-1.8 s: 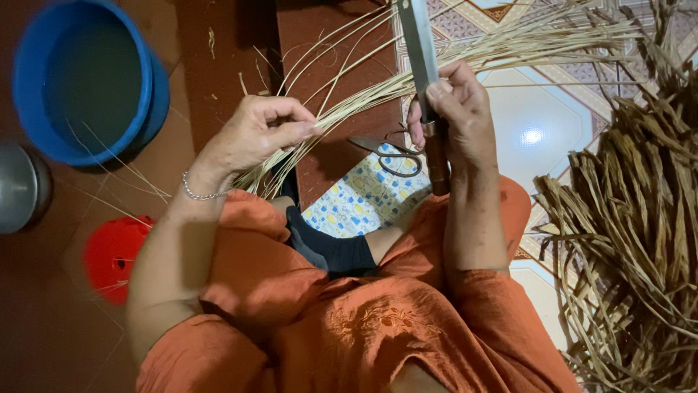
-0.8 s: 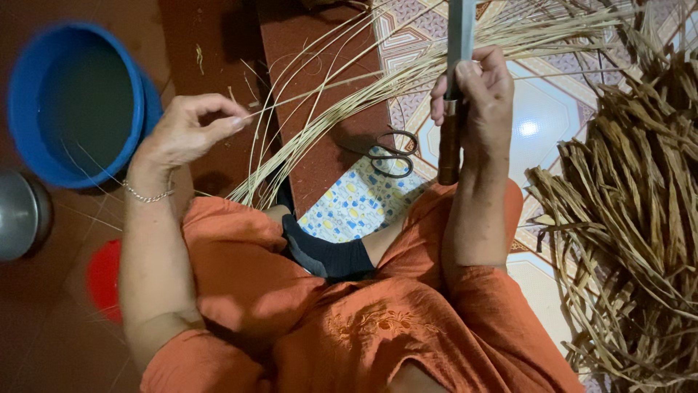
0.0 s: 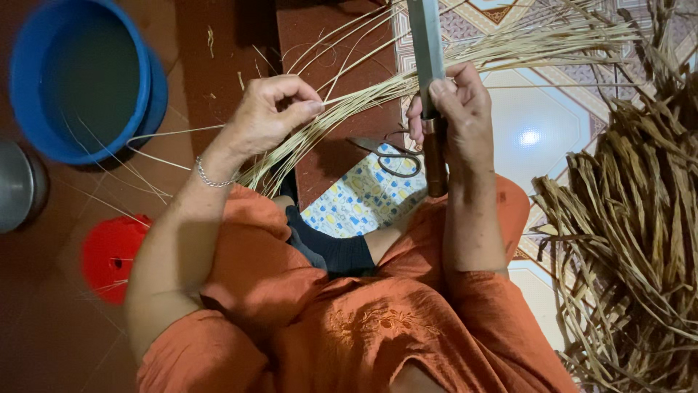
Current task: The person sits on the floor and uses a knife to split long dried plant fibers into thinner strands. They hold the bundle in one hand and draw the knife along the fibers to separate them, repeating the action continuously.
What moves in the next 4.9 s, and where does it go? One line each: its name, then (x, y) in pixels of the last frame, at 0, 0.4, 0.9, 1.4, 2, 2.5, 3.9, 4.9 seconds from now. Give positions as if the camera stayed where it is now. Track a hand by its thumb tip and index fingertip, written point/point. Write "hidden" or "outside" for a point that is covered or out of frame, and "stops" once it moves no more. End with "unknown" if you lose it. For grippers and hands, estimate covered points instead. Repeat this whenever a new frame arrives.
wooden-handled knife: (430, 93) (430, 92) (492, 83) (485, 78) (427, 90) (429, 89) (407, 98) (375, 117)
long pale fiber strand: (365, 92) (368, 96) (367, 92) (347, 69) (361, 98) (361, 99) (355, 82) (352, 97)
left hand: (319, 107)/(319, 107) (318, 117)/(319, 116) (299, 114)/(300, 112) (303, 95)/(306, 96) (314, 117)/(317, 119) (314, 119)/(319, 123) (330, 102)/(332, 103) (333, 102)/(331, 107)
right hand: (435, 81)/(437, 78) (437, 82)/(437, 81) (499, 67)/(499, 66) (482, 82)/(483, 53) (430, 87)/(438, 70) (435, 85)/(438, 70) (406, 93)/(411, 62) (377, 113)/(374, 79)

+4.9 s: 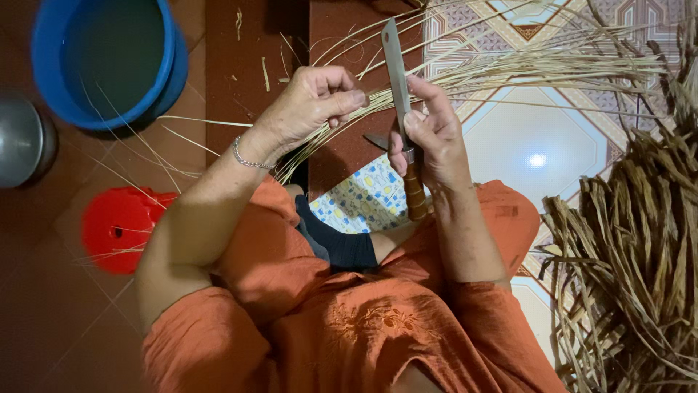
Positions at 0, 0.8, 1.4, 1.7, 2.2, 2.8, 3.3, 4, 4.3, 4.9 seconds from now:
wooden-handled knife: (404, 118) (488, 118) (489, 92) (530, 91) (535, 101) (576, 98) (415, 111) (465, 91) (381, 124) (423, 98)
long pale fiber strand: (382, 96) (391, 78) (404, 95) (403, 93) (385, 54) (371, 66) (375, 93) (397, 93) (393, 96) (394, 100)
left hand: (362, 99)/(358, 104) (354, 100)/(354, 102) (344, 118)/(348, 120) (337, 120)/(339, 122) (339, 80)/(346, 76) (322, 78)/(323, 76) (372, 99)/(361, 108) (345, 112)/(345, 114) (359, 114)/(368, 113) (359, 110)/(360, 115)
right hand: (407, 115)/(407, 80) (513, 94)/(511, 45) (496, 86)/(504, 72) (536, 84)/(544, 75) (551, 91)/(554, 45) (599, 75)/(602, 52) (414, 105)/(408, 84) (461, 77)/(464, 66) (384, 114)/(381, 106) (425, 91)/(427, 89)

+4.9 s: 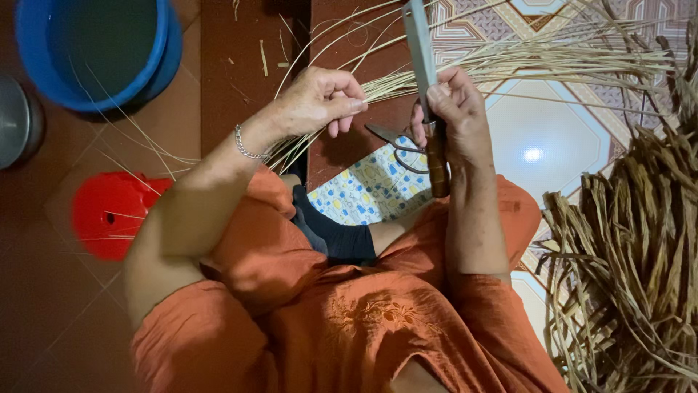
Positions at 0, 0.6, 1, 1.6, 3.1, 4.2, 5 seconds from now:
wooden-handled knife: (428, 93) (427, 96) (426, 96) (410, 105) (449, 106) (585, 103) (576, 101)
long pale fiber strand: (398, 94) (398, 97) (397, 96) (426, 91) (402, 63) (361, 52) hidden
left hand: (362, 104)/(362, 108) (360, 107)/(363, 110) (360, 110)/(362, 111) (371, 97)/(372, 98) (358, 87)/(359, 90) (312, 50)/(343, 25) (312, 106)/(317, 104)
right hand: (430, 86)/(432, 84) (429, 87)/(432, 80) (428, 88)/(430, 85) (406, 97)/(431, 83) (456, 80)/(441, 61) (629, 74)/(610, 77) (619, 70)/(605, 70)

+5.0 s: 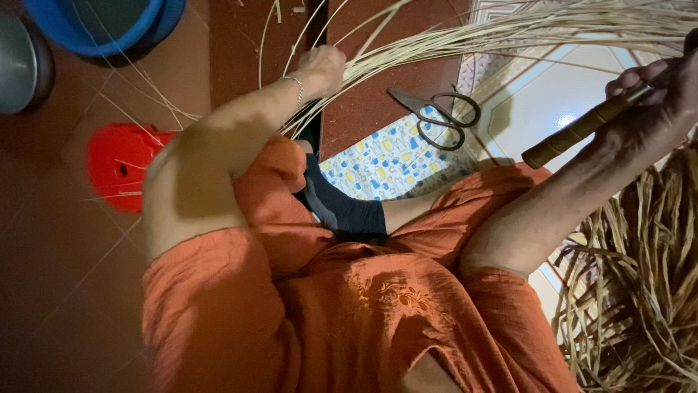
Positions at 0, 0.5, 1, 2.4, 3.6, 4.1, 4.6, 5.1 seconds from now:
wooden-handled knife: (633, 95) (635, 95) (632, 97) (537, 74) (528, 80) (609, 84) (617, 85) (673, 130)
long pale fiber strand: hidden hidden hidden (462, 65) (457, 69) outside outside (485, 66)
left hand: (330, 75)/(336, 73) (307, 38)/(314, 38) (371, 91)/(397, 75) (393, 77)/(398, 83) (358, 91)/(361, 93) (270, 20)/(275, 27) (259, 14)/(260, 25) (273, 63)/(274, 70)
right hand: (694, 63)/(675, 61) outside/(671, 69) (689, 58)/(679, 52) (543, 50)/(550, 29) (537, 58)/(545, 44) (648, 51)/(655, 34) (652, 53)/(650, 55) outside

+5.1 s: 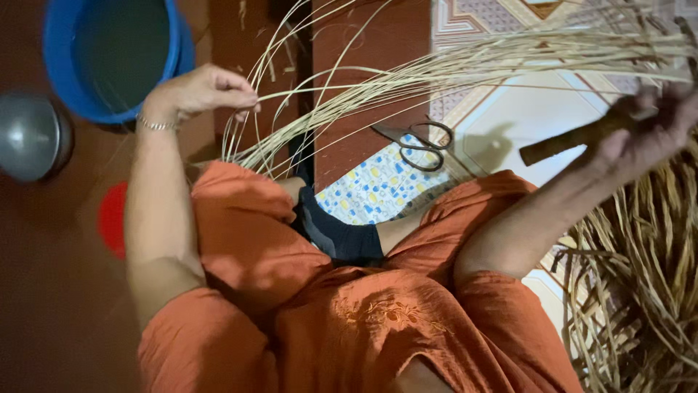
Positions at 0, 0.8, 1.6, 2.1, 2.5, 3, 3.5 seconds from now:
wooden-handled knife: (622, 120) (391, 97) (527, 66) (544, 74) (536, 76) (534, 81) (550, 84)
long pale fiber strand: (436, 83) (409, 56) (255, 108) hidden hidden hidden hidden
left hand: (253, 101)/(255, 107) (356, 92)/(354, 94) (259, 71)/(245, 83) (275, 84)/(270, 96) (294, 91)/(283, 83) (263, 92)/(268, 57) (269, 78)/(263, 82)
right hand: outside/(687, 92) (389, 89)/(386, 65) (543, 43)/(539, 35) (573, 34)/(564, 44) (566, 36)/(555, 47) (561, 42)/(554, 51) (573, 45)/(565, 63)

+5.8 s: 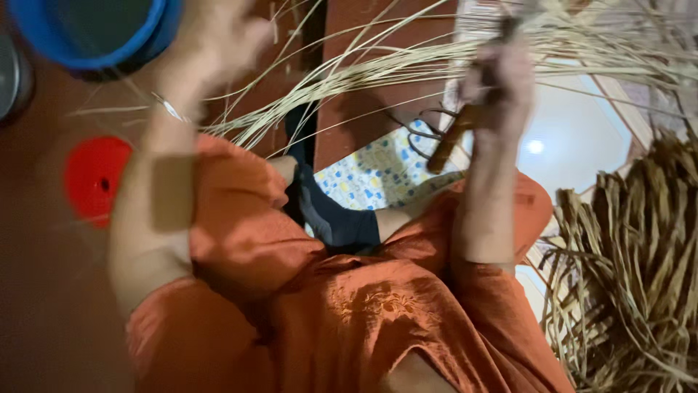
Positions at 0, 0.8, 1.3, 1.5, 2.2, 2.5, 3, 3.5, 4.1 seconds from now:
wooden-handled knife: (489, 93) (539, 86) (524, 79) (452, 88) (525, 80) (512, 77) (441, 101) (494, 89) (469, 105)
long pale fiber strand: (305, 46) (383, 67) (331, 18) (364, 50) (384, 60) (383, 80) (411, 93) (423, 84) (403, 74)
left hand: (294, 43)/(292, 5) (147, 103)/(146, 100) (148, 104)/(129, 77) (305, 93)/(302, 52) (304, 65)/(304, 63) (325, 79)/(332, 68) (392, 93)/(394, 87) (375, 92)/(385, 88) (382, 75)/(387, 86)
right hand: (514, 58)/(499, 58) (571, 56)/(565, 28) (537, 61)/(530, 59) (459, 83)/(452, 67) (533, 70)/(526, 58) (519, 71)/(512, 63) (447, 98)/(448, 81) (501, 82)/(503, 81) (476, 104)/(478, 73)

